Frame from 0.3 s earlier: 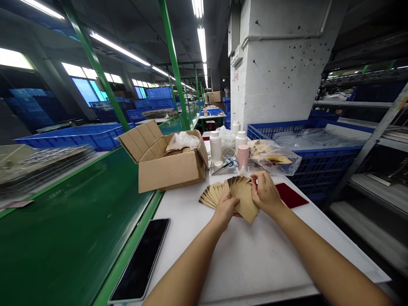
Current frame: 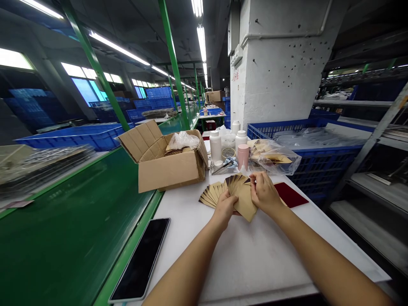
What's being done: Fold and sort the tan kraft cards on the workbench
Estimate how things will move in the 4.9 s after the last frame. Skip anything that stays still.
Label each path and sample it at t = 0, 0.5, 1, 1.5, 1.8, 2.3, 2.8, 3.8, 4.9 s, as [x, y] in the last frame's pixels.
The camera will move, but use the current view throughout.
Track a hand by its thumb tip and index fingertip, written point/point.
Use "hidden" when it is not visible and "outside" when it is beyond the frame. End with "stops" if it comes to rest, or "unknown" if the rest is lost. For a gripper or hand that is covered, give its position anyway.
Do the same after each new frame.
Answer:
fanned bunch of tan kraft cards: [243, 196] [245, 192] [249, 183] [256, 186] [255, 189] [253, 193] stops
red velvet card with kraft backing: [291, 196] [291, 196] [291, 196] [291, 196] [291, 196] [291, 196] [285, 194] [303, 230] [260, 216]
left hand: [239, 198]/[240, 192] [237, 196]/[239, 189] [239, 192]/[236, 186] [246, 210]/[251, 201] [247, 210]/[249, 202] [245, 210]/[247, 202] [249, 212]/[254, 204] [283, 257]/[294, 242] [247, 207]/[246, 184]
right hand: [253, 184]/[249, 179] [250, 182]/[251, 176] [252, 182]/[250, 179] [263, 186]/[258, 179] [262, 187]/[265, 177] [264, 186]/[270, 177] [280, 190]/[286, 184] [277, 196]/[275, 194] [244, 199]/[244, 199]

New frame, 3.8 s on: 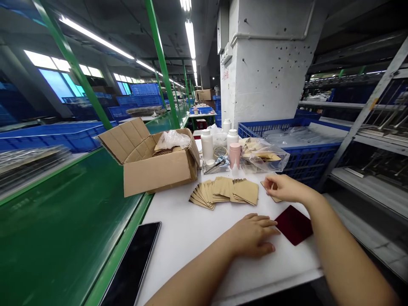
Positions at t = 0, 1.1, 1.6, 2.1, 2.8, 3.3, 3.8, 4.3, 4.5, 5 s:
red velvet card with kraft backing: [294, 224] [254, 215] [234, 194] [232, 194] [238, 197] [233, 197] [232, 194] [233, 192] [229, 187] [230, 187]
tan kraft card: [275, 196] hidden [280, 190] [280, 190] [280, 190] [275, 192] [252, 186] [237, 189] [235, 183] [235, 184]
left hand: [276, 253]/[286, 237] [241, 206]/[240, 183] [223, 184]/[220, 188] [234, 191]/[235, 188] [237, 195]/[237, 191] [229, 194]/[215, 175] [236, 193]/[237, 185] [232, 191]/[236, 184] [234, 194]/[238, 184] [234, 195]/[239, 188]
right hand: [269, 193]/[266, 191] [238, 198]/[237, 199] [244, 175]/[237, 183] [238, 182]/[239, 182] [251, 171]/[252, 174] [268, 187]/[274, 184] [255, 172]/[254, 171] [242, 184]/[244, 185] [238, 192]/[237, 187] [238, 194]/[233, 193]

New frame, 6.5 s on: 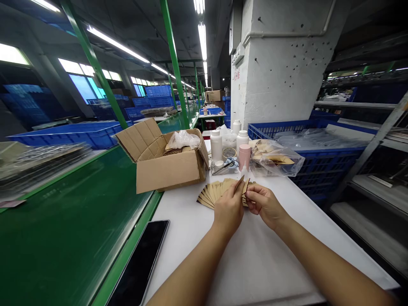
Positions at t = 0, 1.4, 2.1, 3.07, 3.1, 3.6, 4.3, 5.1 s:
red velvet card with kraft backing: [238, 187] [241, 187] hidden hidden hidden hidden [244, 198] [233, 187]
tan kraft card: [247, 189] [249, 205] [250, 209] [249, 204] [250, 204] [250, 199] [259, 190] [263, 194]
left hand: [241, 196]/[245, 181] [246, 195]/[250, 185] [244, 194]/[249, 197] [241, 193]/[246, 192] [241, 193]/[246, 192] [240, 191]/[245, 193] [234, 190]/[238, 190] [226, 185]/[225, 185]
right hand: [246, 193]/[248, 196] [246, 193]/[249, 196] [247, 191]/[249, 192] [250, 188]/[249, 187] [250, 187]/[249, 186] [255, 184]/[252, 179] [269, 175]/[271, 175] [271, 185]/[270, 181]

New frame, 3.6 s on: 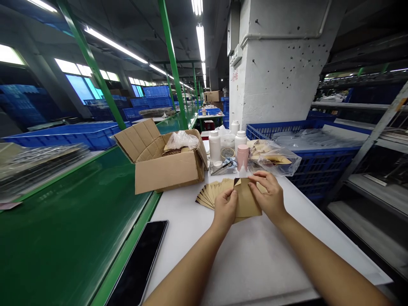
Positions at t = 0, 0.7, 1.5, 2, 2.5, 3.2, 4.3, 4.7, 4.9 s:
red velvet card with kraft backing: hidden [242, 198] [231, 187] [244, 203] [244, 201] [241, 189] [240, 191] stops
tan kraft card: [247, 198] [257, 189] [261, 194] [260, 196] [258, 198] hidden hidden hidden hidden
left hand: [238, 191]/[243, 192] [232, 189]/[236, 190] [225, 184]/[224, 185] [240, 196]/[243, 185] [238, 195]/[242, 187] [244, 201]/[243, 182] [241, 200]/[243, 204] stops
right hand: [253, 183]/[249, 178] [266, 175]/[269, 174] [269, 184]/[267, 181] [248, 191]/[242, 185] [248, 189]/[248, 187] [244, 197]/[245, 198] stops

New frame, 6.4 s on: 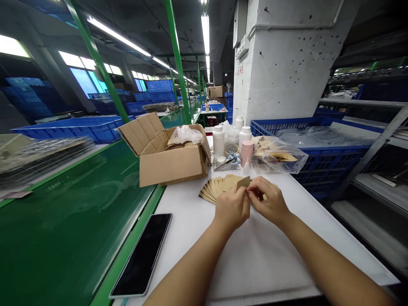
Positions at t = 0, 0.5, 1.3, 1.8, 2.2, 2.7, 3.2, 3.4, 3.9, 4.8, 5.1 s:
tan kraft card: hidden hidden [249, 207] [250, 209] [250, 208] [250, 210] [251, 213] [251, 213] [251, 212] [251, 217] [251, 207]
right hand: [251, 192]/[251, 193] [251, 193]/[252, 195] [251, 193]/[247, 194] [252, 193]/[246, 193] [252, 192]/[250, 192] [252, 193]/[248, 193] [252, 192]/[248, 192] [252, 192]/[251, 192] [252, 193]/[248, 184] [253, 192]/[252, 192] [253, 190]/[252, 188]

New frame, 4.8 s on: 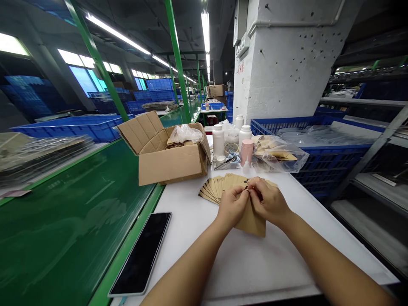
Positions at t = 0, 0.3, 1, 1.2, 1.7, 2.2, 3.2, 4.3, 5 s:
red velvet card with kraft backing: hidden hidden hidden hidden hidden hidden hidden [241, 190] [250, 188]
tan kraft card: [251, 216] [250, 207] [243, 185] [243, 185] [249, 202] [249, 202] [248, 203] [268, 192] hidden
left hand: [247, 192]/[251, 199] [243, 192]/[250, 192] [245, 193]/[248, 185] [245, 193]/[248, 185] [247, 189]/[251, 186] [248, 191]/[250, 185] [239, 190]/[242, 188] [235, 189]/[238, 179] [245, 196]/[251, 179]
right hand: [253, 191]/[251, 192] [253, 189]/[251, 187] [251, 183]/[253, 195] [249, 185]/[252, 193] [248, 185]/[251, 191] [248, 185]/[253, 192] [252, 183]/[251, 184] [271, 172]/[268, 170] [253, 190]/[249, 188]

